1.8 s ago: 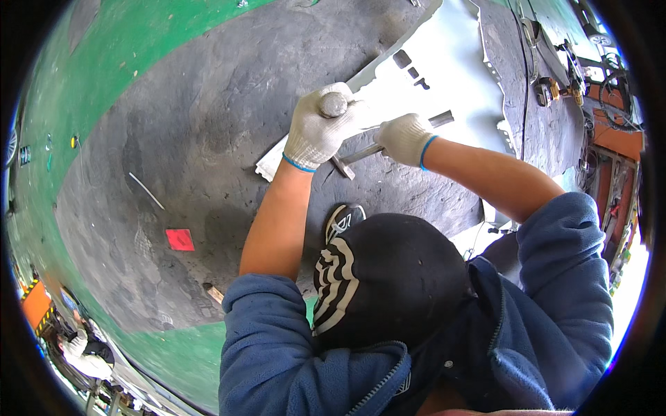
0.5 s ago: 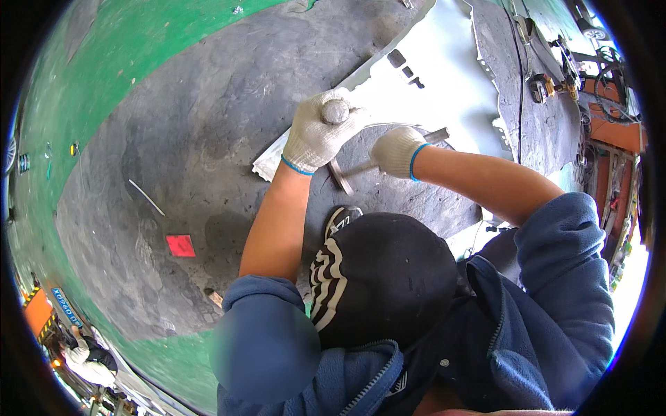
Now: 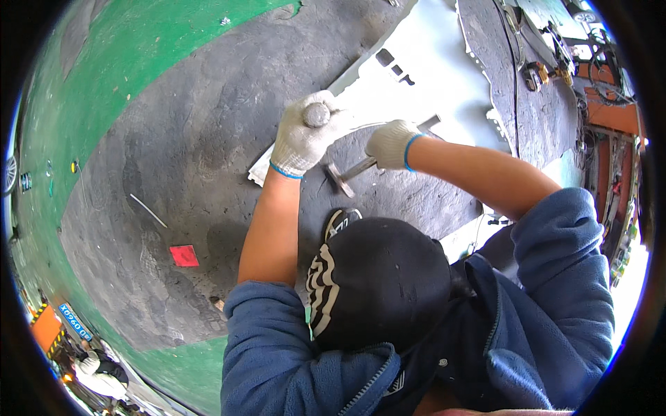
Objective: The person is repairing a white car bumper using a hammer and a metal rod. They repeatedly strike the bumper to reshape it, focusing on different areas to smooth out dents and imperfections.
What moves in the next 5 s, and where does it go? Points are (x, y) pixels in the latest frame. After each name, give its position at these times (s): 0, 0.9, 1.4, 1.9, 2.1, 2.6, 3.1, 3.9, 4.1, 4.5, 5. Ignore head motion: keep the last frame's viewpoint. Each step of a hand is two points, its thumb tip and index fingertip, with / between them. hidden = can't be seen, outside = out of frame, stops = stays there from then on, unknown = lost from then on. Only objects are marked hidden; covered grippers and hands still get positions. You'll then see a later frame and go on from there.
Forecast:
white car fender panel: (427, 73) (427, 73) (446, 94) (506, 53) (486, 91) (451, 101) (462, 136) (438, 80) (441, 73) (475, 110) (516, 113)
metal-handled hammer: (370, 161) (407, 213) (407, 213) (407, 213) (407, 213) (407, 213) (407, 213) (404, 212) (405, 212) (408, 210) (411, 208)
left hand: (348, 116)/(339, 123) (272, 202)/(267, 215) (241, 149)/(233, 139) unknown
right hand: (380, 159)/(382, 151) (432, 181)/(434, 174) (463, 168)/(464, 164) (498, 175)/(495, 164) (509, 162)/(503, 153) (521, 141)/(519, 126) (579, 94)/(591, 55) (413, 222)/(419, 212) (415, 220)/(417, 211) (419, 222)/(420, 212) (421, 220)/(418, 213)

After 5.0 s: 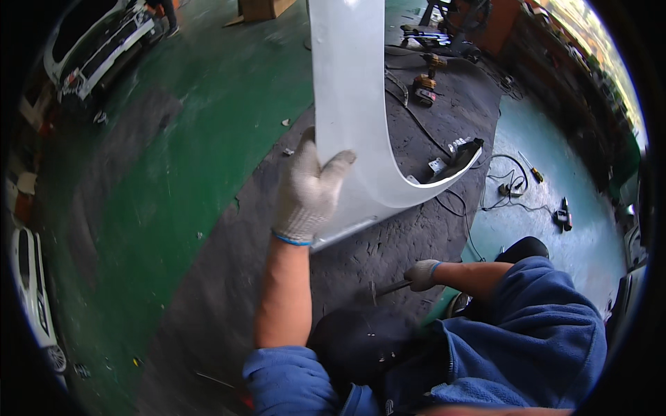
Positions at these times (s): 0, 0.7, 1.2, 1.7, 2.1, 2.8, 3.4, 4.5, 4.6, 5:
white car fender panel: (369, 187) (322, 201) (327, 198) (322, 197) (323, 197) (325, 194) (327, 196) stops
metal-handled hammer: (399, 285) (401, 269) (341, 283) (324, 279) (318, 270) (327, 275) (324, 275) (326, 288) (327, 272) (339, 251)
left hand: (348, 152)/(336, 133) (258, 303)/(259, 291) (305, 305)/(286, 306) (299, 298)/(272, 298) (300, 298)/(268, 295) (299, 296)/(266, 294) (299, 296)/(269, 295) (301, 294)/(268, 296) (304, 290)/(268, 295) (306, 285)/(266, 296)
right hand: (414, 286)/(411, 282) (415, 273)/(416, 271) (355, 290)/(357, 291) (333, 282)/(344, 281) (329, 277)/(338, 276) (332, 275)/(347, 273) (328, 273)/(342, 273) (330, 288)/(343, 286) (333, 273)/(346, 276) (340, 253)/(352, 262)

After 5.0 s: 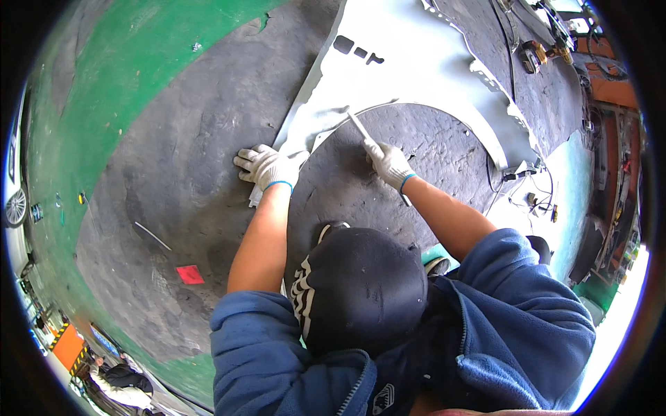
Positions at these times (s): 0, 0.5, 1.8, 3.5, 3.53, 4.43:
metal-handled hammer: (366, 136) (371, 134) (377, 127) (339, 133) (338, 135) (353, 125)
left hand: (304, 155)/(249, 147) (302, 154)/(247, 146) (308, 172)/(299, 139) (332, 169)/(312, 138) (331, 171)/(311, 140) (331, 176)/(307, 145)
right hand: (366, 140)/(369, 156) (368, 140)/(372, 159) (380, 133)/(382, 150) (341, 143)/(350, 163) (340, 144)/(349, 164) (354, 128)/(358, 151)

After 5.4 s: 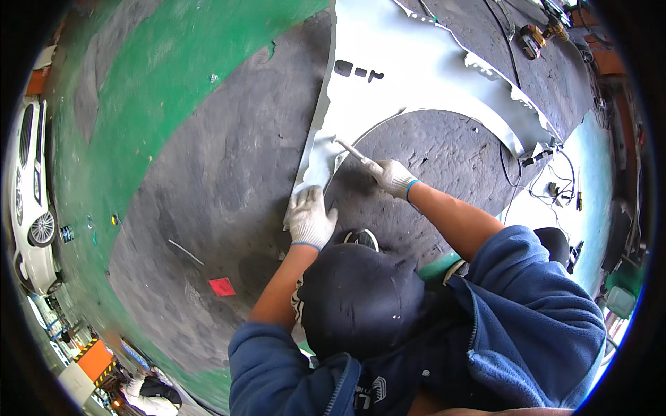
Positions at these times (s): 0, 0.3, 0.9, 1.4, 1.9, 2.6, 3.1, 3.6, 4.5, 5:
white car fender panel: (398, 81) (395, 80) (494, 84) (598, 221) (498, 220) (502, 218) (505, 224) (494, 217) (516, 225) (567, 233)
metal-handled hammer: (362, 158) (360, 159) (441, 177) (571, 236) stops
left hand: (332, 210)/(317, 188) (314, 231)/(302, 211) (326, 273)/(332, 253) unknown
right hand: (363, 160)/(374, 177) (361, 164)/(371, 180) (448, 175)/(452, 165) (578, 169)/(550, 150) (526, 167)/(502, 174) (531, 171)/(505, 179) (535, 179)/(513, 183) (530, 172)/(518, 184) (520, 160)/(503, 166) (503, 162)/(503, 157)

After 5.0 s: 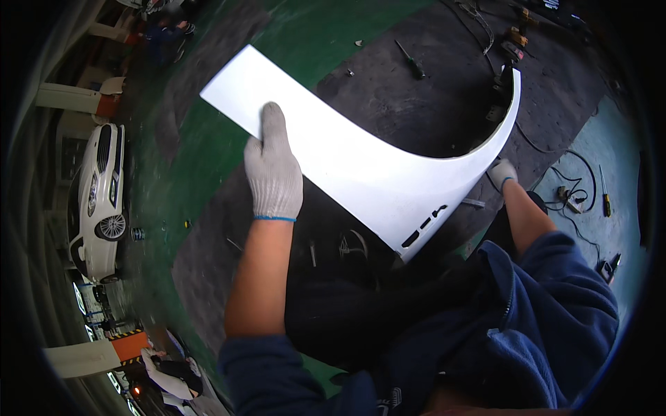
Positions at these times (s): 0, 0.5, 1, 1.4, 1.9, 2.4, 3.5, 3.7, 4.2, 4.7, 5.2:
white car fender panel: (401, 187) (386, 164) (379, 167) (381, 181) (376, 183) (385, 179) (380, 181) (380, 178) (383, 180) (385, 174) (364, 174)
metal-handled hammer: (470, 202) (444, 202) (465, 115) (392, 77) (377, 79) (392, 68) (391, 80) (391, 81) (389, 73) (403, 96) (398, 106)
left hand: (265, 101)/(295, 122) (250, 67)/(278, 79) (257, 45)/(269, 57) (260, 63)/(286, 60) (249, 68)/(277, 69) (252, 66)/(279, 61) (247, 70)/(272, 58) (250, 69)/(274, 61) (256, 67)/(282, 65) (262, 72)/(278, 74) (260, 99)/(183, 76)
right hand: (491, 177)/(494, 173) (456, 208)/(455, 206) (502, 120)/(502, 111) (423, 69)/(417, 59) (399, 82)/(389, 68) (422, 71)/(419, 58) (426, 77)/(424, 64) (425, 75)/(422, 63) (417, 68)/(409, 58) (424, 84)/(421, 74) (380, 129)/(374, 128)

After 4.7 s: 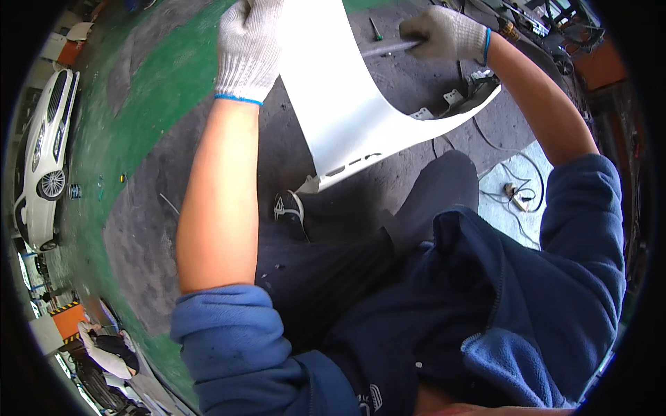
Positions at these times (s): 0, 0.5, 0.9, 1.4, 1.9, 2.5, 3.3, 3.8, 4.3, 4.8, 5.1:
white car fender panel: (356, 121) (332, 120) (338, 117) (335, 97) (329, 102) (365, 147) (353, 135) (380, 173) (428, 194) (405, 185) (407, 192)
metal-handled hammer: (393, 48) (363, 58) (370, 46) (382, 48) (374, 49) (404, 71) (318, 140) (274, 167) (352, 215) (287, 201) (286, 196)
left hand: outside/(273, 1) (254, 6)/outside (297, 66)/outside (300, 159)/(321, 93) (240, 18)/outside outside (221, 17)/outside (231, 34)/outside (266, 57)/(297, 9) (236, 115)/(271, 41) (252, 112)/(287, 36)
right hand: (412, 50)/(412, 40) (359, 78)/(350, 79) (354, 69)/(351, 70) (365, 63)/(363, 63) (358, 68)/(357, 68) (382, 96)/(382, 100) (285, 178)/(297, 176) (252, 189)/(262, 185) (321, 233)/(344, 230) (259, 224)/(276, 222) (254, 217)/(270, 213)

